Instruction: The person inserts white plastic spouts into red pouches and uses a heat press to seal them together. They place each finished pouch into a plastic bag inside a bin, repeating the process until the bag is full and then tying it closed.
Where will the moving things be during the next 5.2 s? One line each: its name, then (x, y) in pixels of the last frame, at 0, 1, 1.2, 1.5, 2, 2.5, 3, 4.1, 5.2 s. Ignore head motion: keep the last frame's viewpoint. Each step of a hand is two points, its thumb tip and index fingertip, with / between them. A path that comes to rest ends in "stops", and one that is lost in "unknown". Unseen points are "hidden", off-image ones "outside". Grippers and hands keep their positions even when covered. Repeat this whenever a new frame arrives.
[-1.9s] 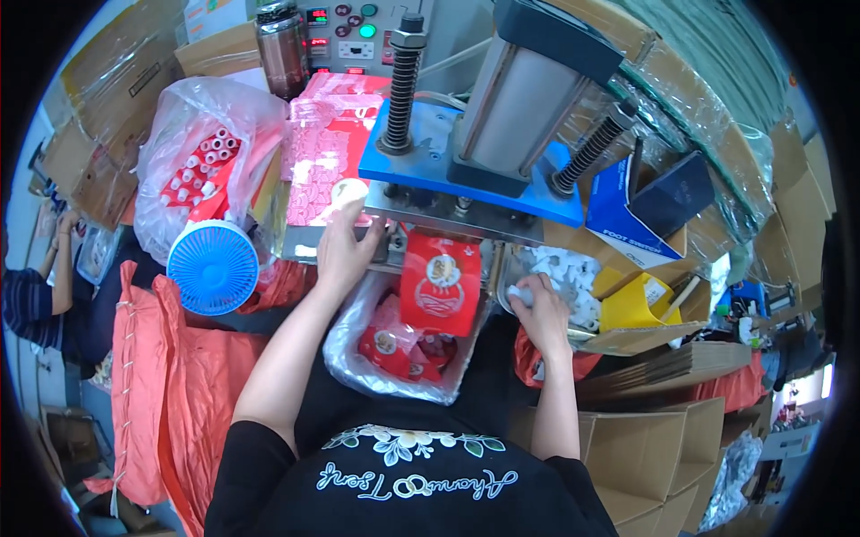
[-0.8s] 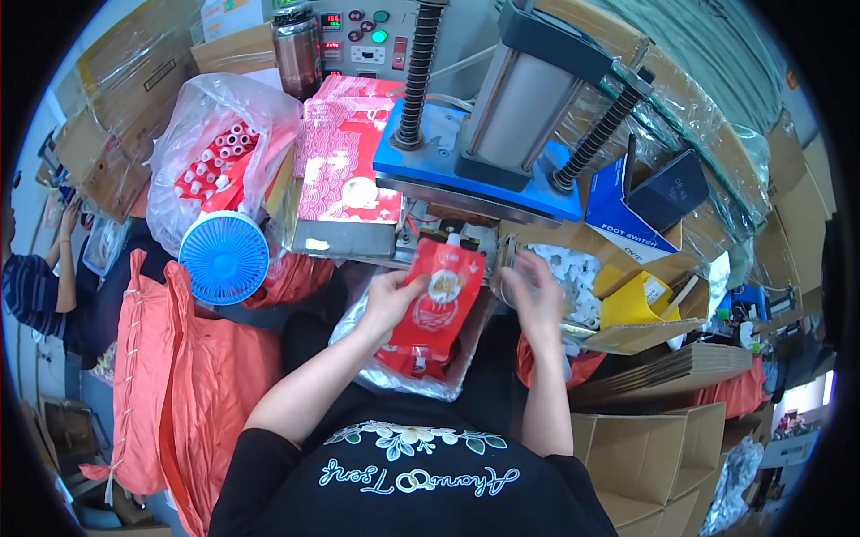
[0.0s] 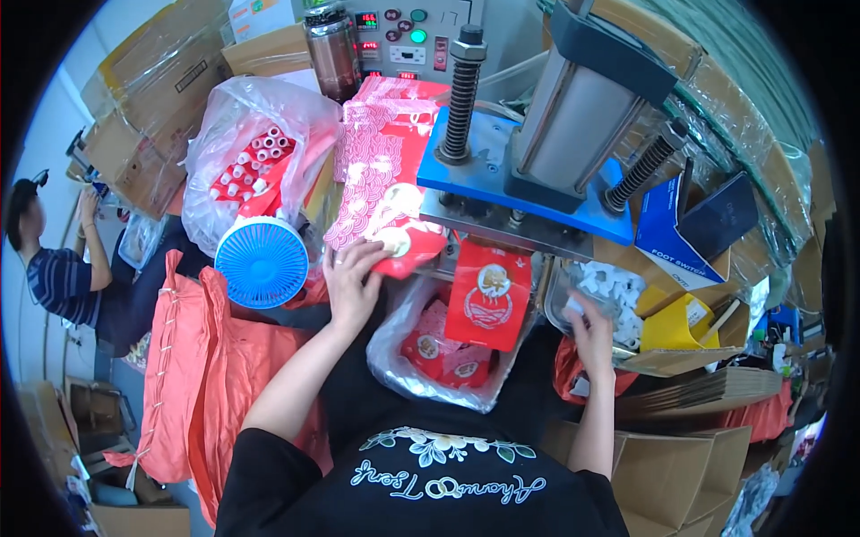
red printed pouch: (386, 236) (480, 298) (467, 295) (479, 292) (479, 292) hidden hidden hidden hidden
red printed pouch: hidden (383, 196) (383, 196) (391, 228) (450, 323) (487, 293) (487, 294) (487, 294) hidden
red printed pouch: hidden hidden hidden hidden (386, 195) (386, 195) (394, 223) (480, 294) hidden
red printed pouch: hidden hidden hidden hidden hidden hidden hidden (384, 192) (474, 314)
white plastic spout: hidden hidden (563, 316) (587, 305) (490, 324) hidden hidden hidden hidden
white plastic spout: hidden hidden hidden hidden hidden hidden hidden (572, 278) (498, 280)
left hand: (386, 269)/(384, 250) (475, 269)/(477, 276) (460, 259)/(459, 256) (404, 268)/(391, 235) (429, 330)/(434, 321) (469, 269)/(472, 277) (409, 260)/(399, 227) (471, 262)/(474, 269) (462, 310)/(458, 311)
right hand: (565, 311)/(568, 295) (570, 303)/(578, 287) (559, 325)/(560, 306) (581, 308)/(587, 297) (493, 321)/(493, 307) (585, 276)/(592, 263) (567, 284)/(571, 272) (571, 277)/(576, 265) (499, 298)/(509, 272)

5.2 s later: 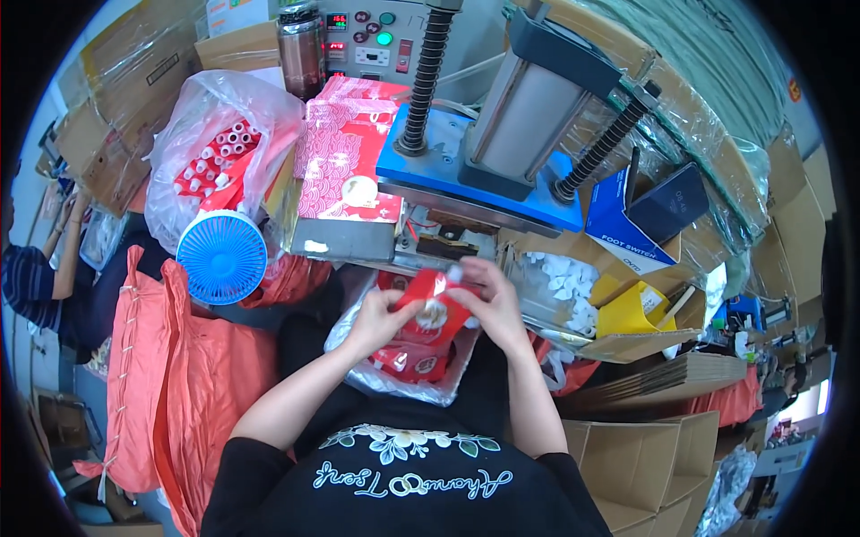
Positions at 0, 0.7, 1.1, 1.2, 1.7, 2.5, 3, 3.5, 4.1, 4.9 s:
red printed pouch: (431, 307) (439, 288) (439, 288) (439, 288) hidden hidden hidden hidden hidden hidden
red printed pouch: (349, 188) (349, 188) (342, 206) (346, 210) (389, 283) (438, 289) (435, 290) hidden hidden hidden
red printed pouch: hidden hidden hidden hidden (340, 203) (340, 203) (330, 221) (447, 327) (434, 288) (440, 282)
red printed pouch: hidden hidden hidden hidden hidden hidden hidden (317, 217) (317, 217) (334, 288)
white plastic spout: (454, 274) (452, 254) (451, 242) (451, 239) hidden hidden hidden hidden hidden hidden
white plastic spout: hidden (521, 289) (547, 273) (553, 275) (500, 284) hidden hidden hidden hidden hidden
left hand: (419, 303)/(415, 304) (371, 189)/(368, 185) (359, 201)/(346, 168) (367, 228)/(351, 187) (381, 299)/(387, 287) (433, 260)/(435, 271) (348, 265)/(351, 251) (442, 326)/(434, 318) (438, 263)/(435, 267) (391, 276)/(394, 266)
right hand: (455, 290)/(465, 265) (519, 296)/(525, 282) (544, 278)/(550, 268) (551, 277)/(556, 268) (501, 294)/(501, 278) (518, 283)/(516, 267) (547, 272)/(549, 256) (473, 304)/(469, 291) (533, 299)/(541, 283) (528, 272)/(522, 262)

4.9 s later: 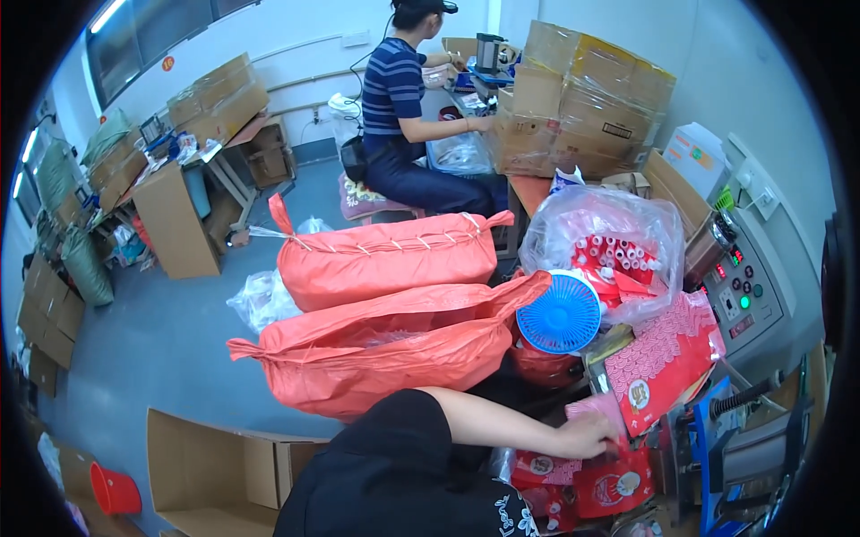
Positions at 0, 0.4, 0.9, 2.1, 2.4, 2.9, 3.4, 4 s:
red printed pouch: (599, 423) (594, 488) (605, 499) (625, 490) (625, 490) hidden hidden hidden
red printed pouch: (645, 384) (645, 384) (645, 384) (615, 388) (610, 460) (592, 496) (606, 492) (610, 489)
white plastic spout: hidden (607, 500) (603, 513) (639, 482) (647, 474) hidden hidden hidden
white plastic spout: hidden hidden hidden hidden (631, 527) (618, 503) (641, 481) hidden
left hand: (603, 449)/(611, 446) (573, 488)/(576, 484) (572, 487)/(574, 482) (589, 400)/(605, 388) (592, 463)/(592, 457) (575, 488)/(573, 483) (612, 487)/(603, 484) (617, 434)/(632, 411)
right hand: (639, 535)/(644, 526) (606, 505)/(613, 496) (599, 509)/(604, 503) (626, 529)/(637, 530) (626, 528)/(639, 518) (612, 506)/(622, 498) (631, 513)/(651, 507) outside

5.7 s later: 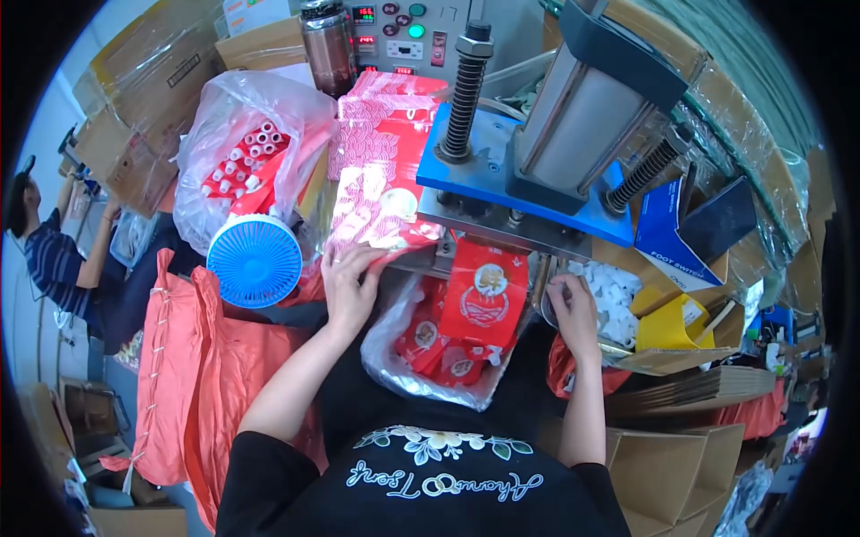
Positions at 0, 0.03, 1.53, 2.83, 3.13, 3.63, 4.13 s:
red printed pouch: (384, 228) (387, 225) (486, 294) hidden hidden hidden hidden
red printed pouch: hidden hidden (385, 227) (486, 292) (486, 292) hidden hidden
red printed pouch: hidden hidden hidden (385, 202) (389, 248) (460, 332) (477, 292)
white plastic spout: hidden hidden hidden (568, 318) (586, 302) (492, 307) hidden
left hand: (379, 266)/(383, 254) (383, 266)/(387, 255) (384, 266)/(383, 252) (415, 241)/(394, 200) (381, 271)/(384, 264) (450, 330)/(445, 326) (462, 266)/(454, 259)
right hand: (554, 290)/(557, 281) (554, 292)/(556, 280) (565, 291)/(571, 281) (566, 323)/(568, 306) (578, 307)/(583, 294) (495, 312)/(496, 293) (563, 293)/(566, 280)

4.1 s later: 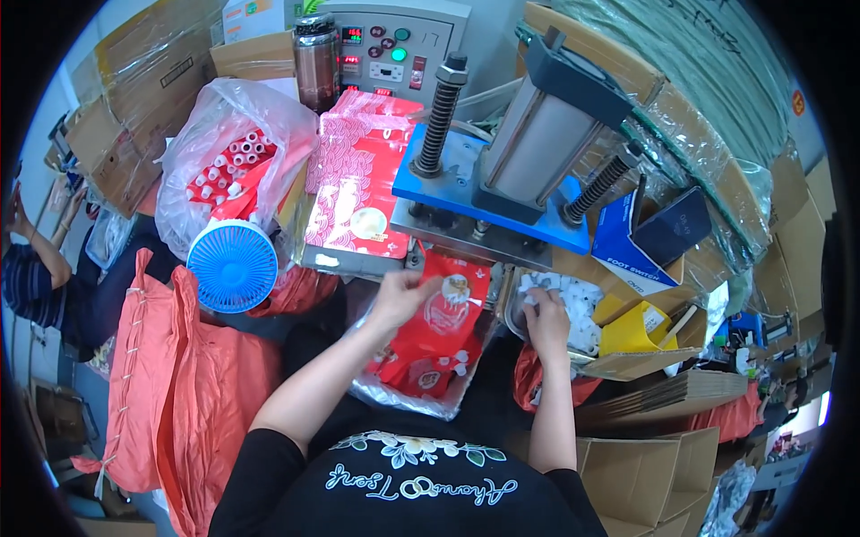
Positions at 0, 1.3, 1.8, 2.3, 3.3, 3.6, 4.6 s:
red printed pouch: (357, 219) (453, 302) (456, 307) hidden hidden hidden hidden
red printed pouch: hidden (361, 219) (367, 254) (444, 351) (455, 303) (455, 303) hidden
red printed pouch: hidden hidden hidden (366, 208) (362, 211) (360, 252) (450, 308)
white plastic spout: hidden (531, 284) (507, 309) (475, 340) hidden hidden hidden
white plastic spout: hidden hidden hidden hidden (527, 304) (557, 309) hidden
left hand: (433, 278)/(425, 272) (449, 278)/(449, 285) (369, 281)/(366, 261) (428, 350)/(426, 344) (388, 259)/(373, 219) (359, 276)/(360, 270) (442, 282)/(444, 286)
right hand: (530, 304)/(533, 292) (535, 290)/(536, 274) (561, 297)/(572, 283) (476, 340)/(474, 330) (528, 313)/(533, 296) (548, 317)/(554, 301) (439, 357)/(442, 339)

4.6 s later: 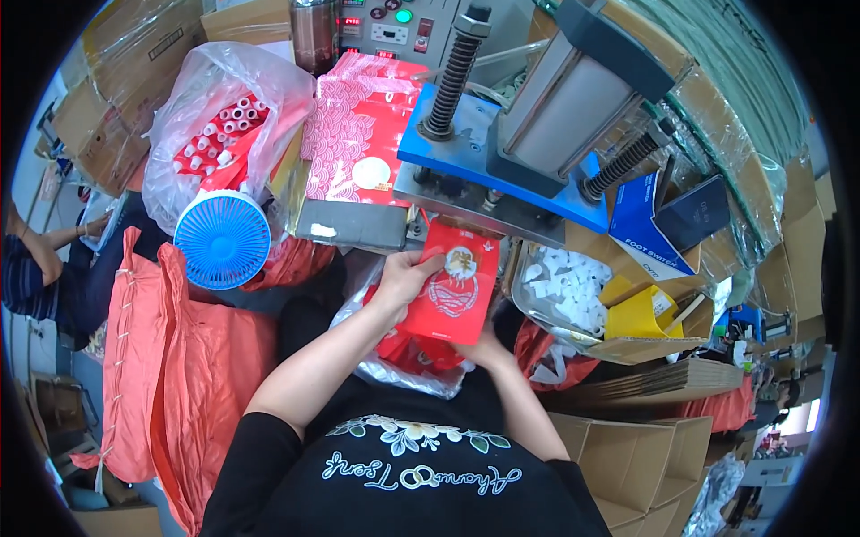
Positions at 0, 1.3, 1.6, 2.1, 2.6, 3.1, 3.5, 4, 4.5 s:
red printed pouch: (359, 169) (356, 203) (359, 220) (436, 307) (431, 326) (449, 294) (453, 282) (460, 281) hidden
red printed pouch: hidden hidden hidden (356, 189) (356, 189) (356, 189) (356, 189) (358, 220) (436, 318)
white plastic spout: hidden (522, 289) (526, 289) (538, 290) (464, 312) (472, 251) hidden hidden hidden
white plastic spout: hidden hidden hidden hidden hidden hidden (527, 258) (537, 268) (465, 293)
left hand: (442, 256)/(445, 260) (376, 238)/(361, 192) (353, 254)/(365, 237) (426, 316)/(424, 310) (421, 326)/(423, 318) (447, 290)/(444, 293) (450, 254)/(451, 262) (359, 256)/(362, 246) (426, 309)/(423, 307)
right hand: (437, 334)/(441, 315) (523, 289)/(528, 273) (521, 285)/(528, 279) (527, 292)/(528, 279) (461, 320)/(462, 307) (492, 276)/(499, 253) (530, 268)/(532, 252) (531, 271)/(536, 260) (468, 299)/(469, 276)

